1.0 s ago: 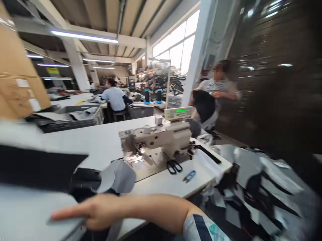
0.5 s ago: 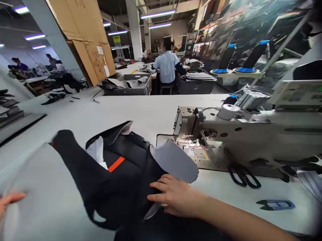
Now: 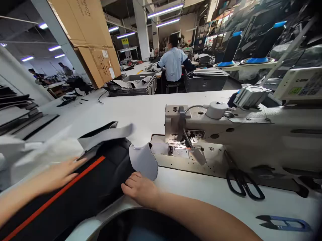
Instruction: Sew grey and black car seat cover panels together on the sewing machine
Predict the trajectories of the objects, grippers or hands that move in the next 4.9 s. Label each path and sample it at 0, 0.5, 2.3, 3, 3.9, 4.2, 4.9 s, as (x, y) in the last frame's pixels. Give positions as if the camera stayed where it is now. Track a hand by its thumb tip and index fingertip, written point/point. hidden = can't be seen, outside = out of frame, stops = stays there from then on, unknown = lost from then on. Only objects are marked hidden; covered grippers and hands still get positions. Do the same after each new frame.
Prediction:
grey and black car seat cover with orange stripe: (78, 179) (103, 169) (77, 199) (99, 188) (114, 166) (117, 163) (122, 164)
left hand: (91, 166)/(99, 157) (141, 137)/(141, 130) (161, 158)/(157, 143) (111, 155)/(117, 144) (150, 179)/(162, 157) (151, 173)/(161, 161) (164, 162)/(167, 153)
right hand: (128, 186)/(125, 186) (141, 199)/(132, 192) (154, 180)/(142, 178) (157, 177)/(151, 176) (158, 178)/(160, 181) (161, 177)/(161, 181) (165, 180)/(166, 187)

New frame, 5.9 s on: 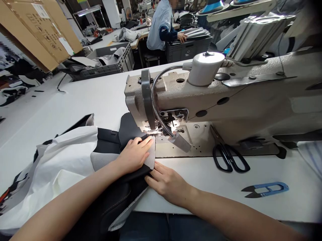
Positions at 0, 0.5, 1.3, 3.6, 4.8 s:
grey and black car seat cover with orange stripe: (86, 179) (87, 181) (89, 176) (114, 168) (81, 180)
left hand: (147, 152)/(154, 141) (148, 151)/(153, 142) (147, 149)/(150, 145) outside (125, 141)/(120, 149)
right hand: (152, 177)/(151, 182) (149, 183)/(151, 187) (154, 172)/(154, 176) (155, 168)/(151, 156) (138, 168)/(136, 156)

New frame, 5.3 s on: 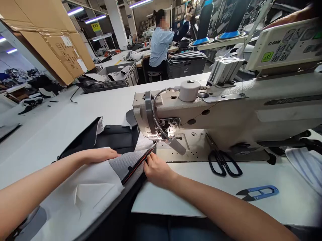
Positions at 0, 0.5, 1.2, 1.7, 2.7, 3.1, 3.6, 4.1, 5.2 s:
grey and black car seat cover with orange stripe: (91, 184) (92, 190) (99, 179) (105, 177) stops
left hand: (121, 155)/(113, 161) (125, 161)/(128, 143) (120, 154)/(126, 153) (143, 179)/(153, 162) (149, 161)/(152, 153) (149, 161)/(153, 153) (146, 158)/(152, 152) (148, 158)/(153, 151) (147, 156)/(152, 147)
right hand: (146, 165)/(144, 161) (141, 184)/(133, 173) (151, 180)/(144, 175) (152, 182)/(148, 176) (156, 168)/(153, 165) (155, 168)/(152, 163) (157, 165)/(152, 161) (157, 165)/(154, 166) (157, 167)/(152, 159)

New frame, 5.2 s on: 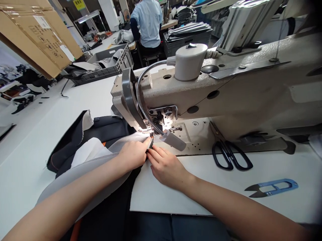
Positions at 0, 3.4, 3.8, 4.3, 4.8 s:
grey and black car seat cover with orange stripe: (94, 177) (93, 177) (99, 175) (102, 171) (98, 174)
left hand: (142, 152)/(148, 141) (129, 150)/(135, 138) (140, 146)/(144, 148) (137, 141)/(137, 147) (142, 149)/(145, 152)
right hand: (153, 163)/(147, 155) (170, 182)/(159, 175) (141, 161)/(138, 158) (147, 156)/(142, 156) (145, 168)/(143, 164)

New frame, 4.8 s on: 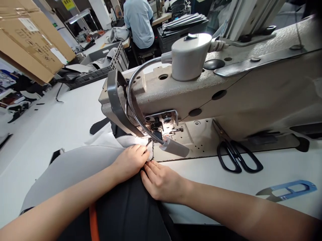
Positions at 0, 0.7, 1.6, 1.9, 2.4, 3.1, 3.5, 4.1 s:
grey and black car seat cover with orange stripe: (96, 187) (100, 192) (103, 195) (106, 199) (109, 201) (114, 193) stops
left hand: (142, 155)/(145, 157) (144, 151)/(147, 154) (137, 162)/(147, 154) (140, 162)/(148, 152) (145, 162)/(154, 154) (144, 152)/(150, 148) (145, 152)/(151, 151) (143, 161)/(145, 155)
right hand: (146, 176)/(144, 171) (153, 170)/(147, 164) (138, 171)/(137, 173) (149, 193)/(136, 186) (155, 187)/(149, 187) (158, 171)/(150, 171) (157, 171)/(150, 173) (163, 168)/(153, 165)

